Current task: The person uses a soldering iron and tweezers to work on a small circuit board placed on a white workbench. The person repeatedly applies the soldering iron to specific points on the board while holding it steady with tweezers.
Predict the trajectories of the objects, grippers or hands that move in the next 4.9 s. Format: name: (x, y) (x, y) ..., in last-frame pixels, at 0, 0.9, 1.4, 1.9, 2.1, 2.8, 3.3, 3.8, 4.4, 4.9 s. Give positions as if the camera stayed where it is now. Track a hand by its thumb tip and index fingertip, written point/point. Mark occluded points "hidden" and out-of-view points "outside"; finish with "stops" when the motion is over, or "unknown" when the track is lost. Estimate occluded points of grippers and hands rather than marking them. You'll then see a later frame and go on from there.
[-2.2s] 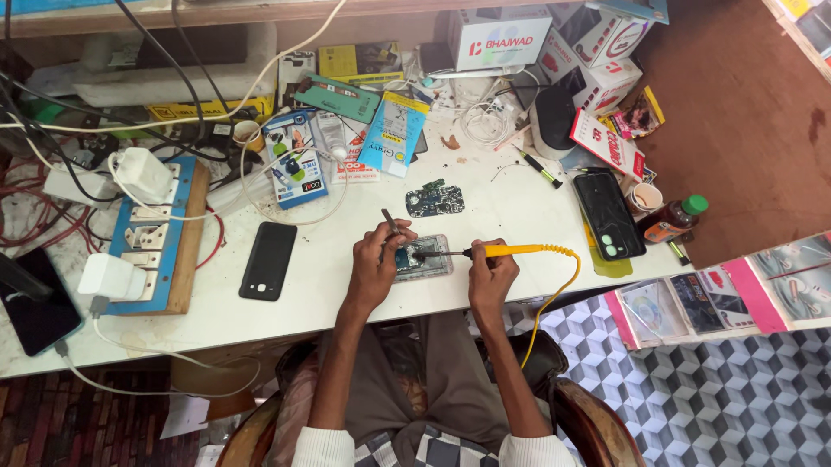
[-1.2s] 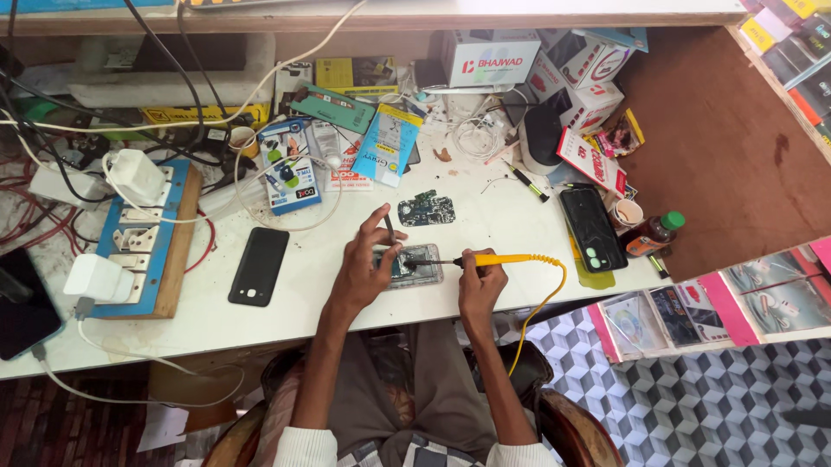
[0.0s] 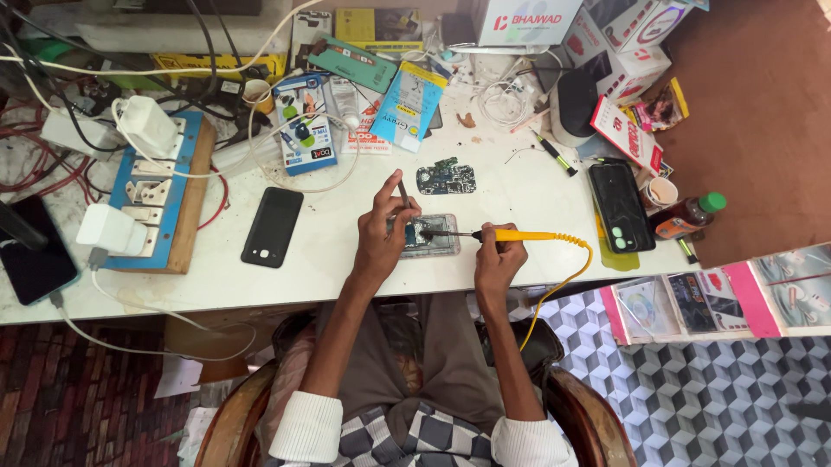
yellow soldering iron: (504, 235) (505, 233) (507, 233) (507, 236) (506, 236) (504, 235) (504, 236) (508, 236) (523, 234) (531, 232)
right hand: (489, 223)/(487, 239) (489, 222)/(488, 237) (491, 223)/(486, 236) (490, 225)/(486, 234) (488, 223)/(486, 232) (487, 225)/(483, 234) (489, 224)/(484, 233) (495, 222)/(490, 227) (512, 223)/(506, 222) (514, 216)/(511, 227)

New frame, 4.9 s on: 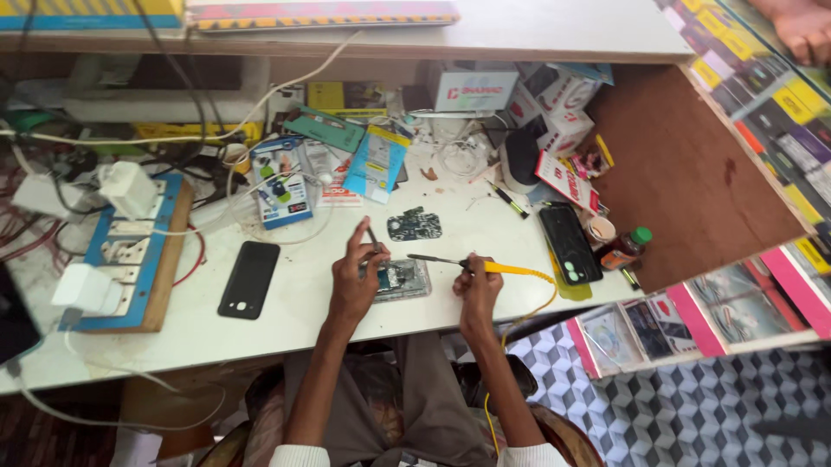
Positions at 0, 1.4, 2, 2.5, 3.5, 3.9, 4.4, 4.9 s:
yellow soldering iron: (491, 267) (462, 268) (469, 271) (469, 274) (470, 268) (464, 267) stops
left hand: (382, 254)/(366, 218) (377, 254)/(361, 216) (375, 255)/(355, 218) (371, 259)/(351, 226) (371, 252)/(349, 215) stops
right hand: (474, 253)/(472, 264) (445, 257)/(445, 266) (453, 258)/(453, 268) (454, 262)/(454, 272) (454, 255)/(456, 265) stops

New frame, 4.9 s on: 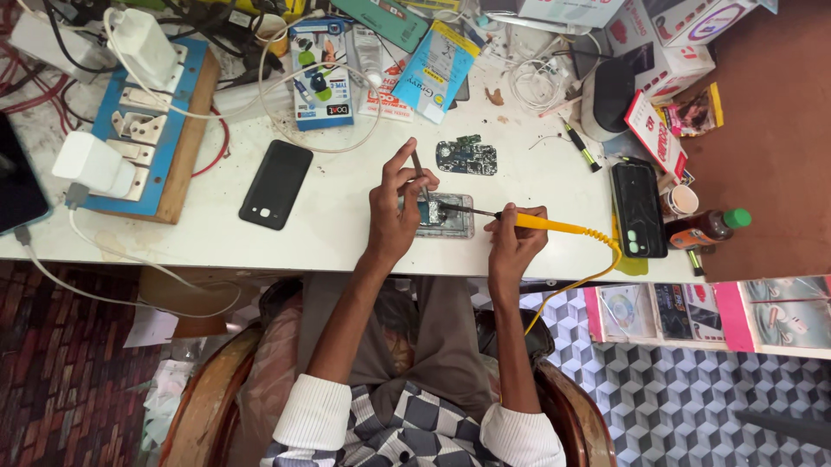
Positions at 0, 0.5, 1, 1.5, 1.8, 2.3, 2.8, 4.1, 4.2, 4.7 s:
yellow soldering iron: (525, 221) (507, 202) (530, 228) (548, 223) (535, 231) (526, 227) stops
left hand: (421, 178)/(412, 140) (422, 177)/(414, 138) (420, 176)/(406, 136) (422, 180)/(408, 139) (424, 178)/(412, 133) (425, 180)/(412, 138) (428, 183)/(414, 138) (435, 188)/(432, 141) (435, 189)/(432, 143) (428, 186)/(417, 137)
right hand: (511, 204)/(512, 216) (491, 187)/(502, 208) (516, 210)/(513, 216) (536, 204)/(528, 220) (523, 213)/(516, 226) stops

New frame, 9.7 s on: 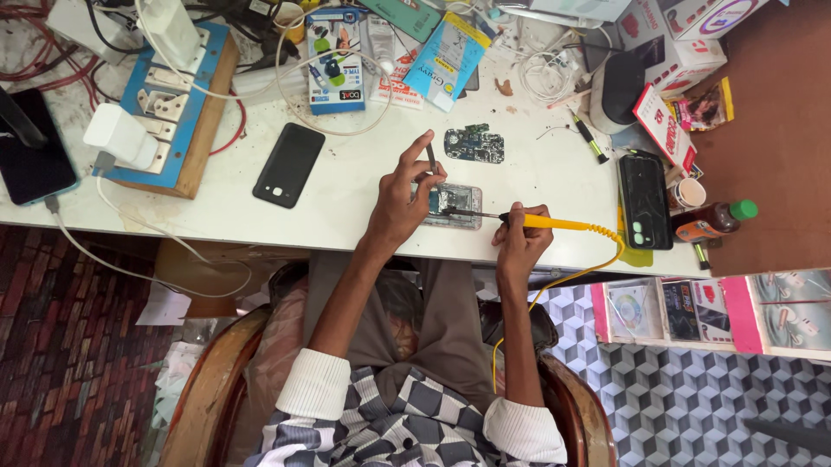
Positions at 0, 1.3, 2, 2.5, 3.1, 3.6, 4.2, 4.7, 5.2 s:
left hand: (437, 178)/(429, 132) (437, 180)/(424, 133) (435, 179)/(421, 131) (443, 183)/(436, 137) (440, 182)/(435, 136) (437, 181)/(430, 132) (447, 183)/(455, 136) (441, 163)/(446, 129) (450, 158)/(457, 120)

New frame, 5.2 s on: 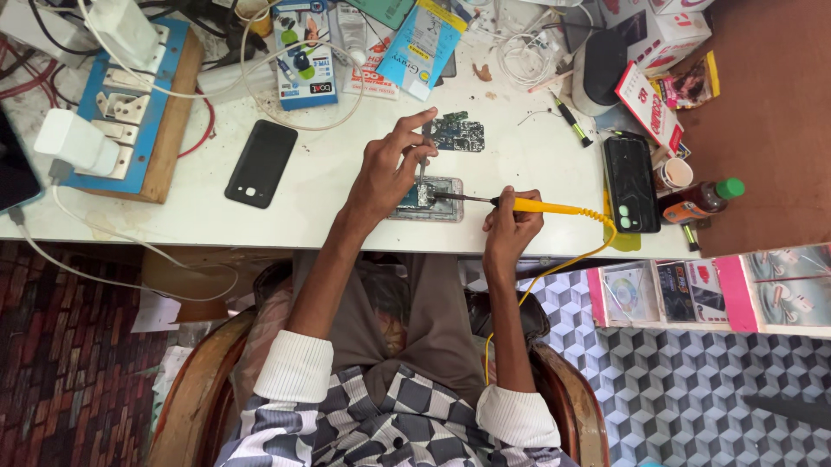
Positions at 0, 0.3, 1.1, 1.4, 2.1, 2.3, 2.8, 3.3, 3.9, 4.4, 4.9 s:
metal tweezers: (425, 152) (422, 159) (411, 155) (399, 155) (412, 158) (415, 161) (408, 159) stops
left hand: (429, 149)/(434, 109) (428, 153)/(431, 114) (418, 165)/(411, 127) (404, 161)/(387, 125) (419, 167)/(408, 128) (421, 172)/(404, 121) (416, 170)/(409, 125) stops

